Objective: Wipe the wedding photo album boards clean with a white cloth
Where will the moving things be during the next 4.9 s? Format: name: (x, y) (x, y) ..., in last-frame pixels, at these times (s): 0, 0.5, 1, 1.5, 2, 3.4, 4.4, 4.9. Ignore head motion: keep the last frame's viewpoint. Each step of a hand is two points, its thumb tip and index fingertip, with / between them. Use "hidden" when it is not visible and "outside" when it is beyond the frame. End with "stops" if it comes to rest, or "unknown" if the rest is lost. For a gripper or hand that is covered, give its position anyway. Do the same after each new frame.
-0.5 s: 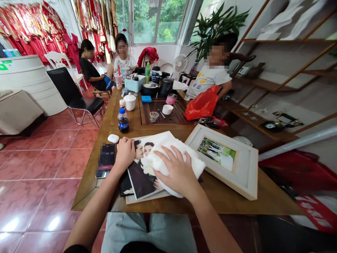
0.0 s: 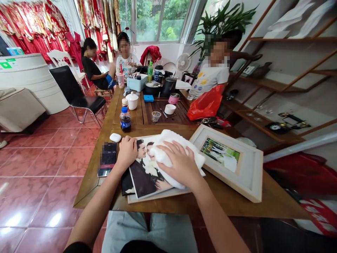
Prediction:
white cloth: (176, 156) (160, 151) (178, 149) (165, 147) (161, 147) (169, 156) (161, 170) (182, 148)
right hand: (159, 160)/(157, 148) (142, 159)/(143, 145) (156, 149)/(159, 139) (148, 150)/(149, 139) (144, 150)/(147, 138) (153, 166)/(149, 151) (145, 187)/(139, 166) (165, 152)/(163, 140)

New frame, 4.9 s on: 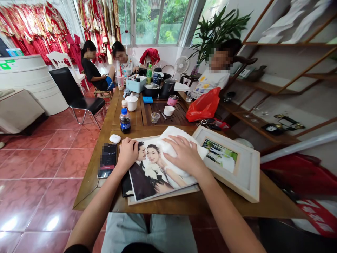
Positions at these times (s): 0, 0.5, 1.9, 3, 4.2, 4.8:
white cloth: (182, 149) (164, 174) (195, 165) (203, 179) (173, 180) (192, 167)
right hand: (165, 153)/(162, 141) (148, 194)/(141, 171) (177, 167)/(173, 154) (184, 190)/(178, 170) (155, 204)/(147, 176) (174, 170)/(169, 156)

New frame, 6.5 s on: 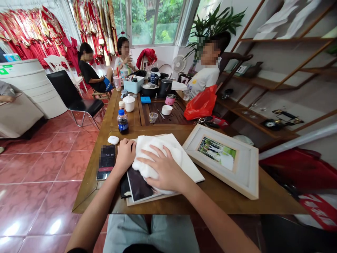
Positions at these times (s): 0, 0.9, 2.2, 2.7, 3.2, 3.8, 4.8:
white cloth: (156, 160) (158, 147) (157, 153) (179, 149) (159, 150) (160, 153) (158, 159)
right hand: (146, 177)/(136, 160) (144, 155)/(140, 141) (141, 163)/(139, 147) (162, 151)/(160, 139) (142, 154)/(142, 141) (142, 158)/(143, 144) (138, 163)/(139, 148)

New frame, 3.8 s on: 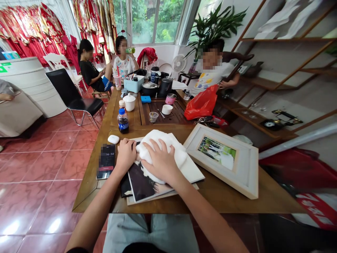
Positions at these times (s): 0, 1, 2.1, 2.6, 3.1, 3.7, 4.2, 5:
white cloth: (161, 153) (158, 158) (173, 163) (169, 170) (182, 167) (161, 171) (190, 165) (174, 161)
right hand: (143, 158)/(144, 144) (139, 162)/(140, 148) (153, 164)/(154, 149) (148, 170)/(150, 153) (161, 166)/(162, 152) (139, 173)/(143, 155) (167, 160)/(171, 149) (154, 158)/(157, 146)

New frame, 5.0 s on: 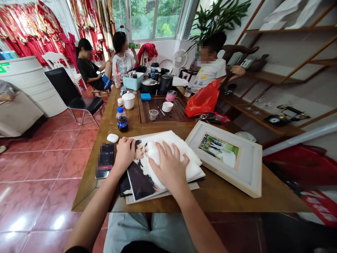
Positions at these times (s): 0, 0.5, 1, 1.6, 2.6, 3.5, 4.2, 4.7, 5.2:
white cloth: (173, 159) (165, 153) (177, 151) (162, 150) (170, 156) (191, 166) (241, 135) (246, 150) (251, 153)
left hand: (134, 141)/(136, 142) (134, 141)/(136, 142) (134, 141)/(136, 143) (134, 141)/(136, 142) (134, 141)/(136, 142) (134, 141)/(136, 142) (127, 148)/(126, 141) (128, 166)/(122, 156) (129, 167)/(123, 156)
right hand: (153, 156)/(157, 144) (146, 153)/(151, 141) (157, 148)/(162, 137) (143, 149)/(147, 137) (151, 154)/(155, 141) (167, 168)/(165, 152) (217, 145)/(209, 133) (204, 153)/(198, 146) (185, 152)/(185, 154)

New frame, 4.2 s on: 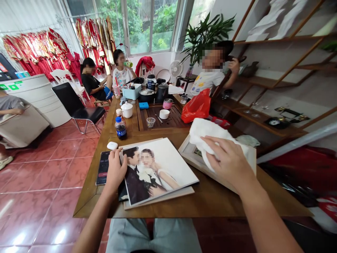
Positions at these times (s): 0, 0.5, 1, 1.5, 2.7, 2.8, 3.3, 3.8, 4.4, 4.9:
white cloth: (213, 141) (221, 154) (223, 156) (223, 156) (223, 156) (223, 156) (223, 156) (223, 156) (223, 156) (213, 152)
wedding photo board: (156, 169) (157, 169) (157, 169) (161, 173) (171, 166) (163, 167) (158, 170) (157, 169) (154, 172) (154, 172)
left hand: (125, 155)/(124, 149) (126, 172)/(121, 163) (127, 173)/(122, 163) (132, 176)/(130, 165) (119, 169)/(127, 165) (119, 174)/(128, 172) (126, 178)/(132, 181) (130, 170)/(141, 166) (122, 164)/(136, 158) (135, 153)/(137, 146)
right hand: (206, 150)/(199, 139) (196, 158)/(191, 152) (179, 158)/(180, 160) (182, 165)/(182, 163) (200, 156)/(192, 155) (194, 160)/(184, 158) (183, 156)/(167, 157) (174, 154)/(158, 157) (194, 153)/(182, 143) (210, 157)/(208, 152)

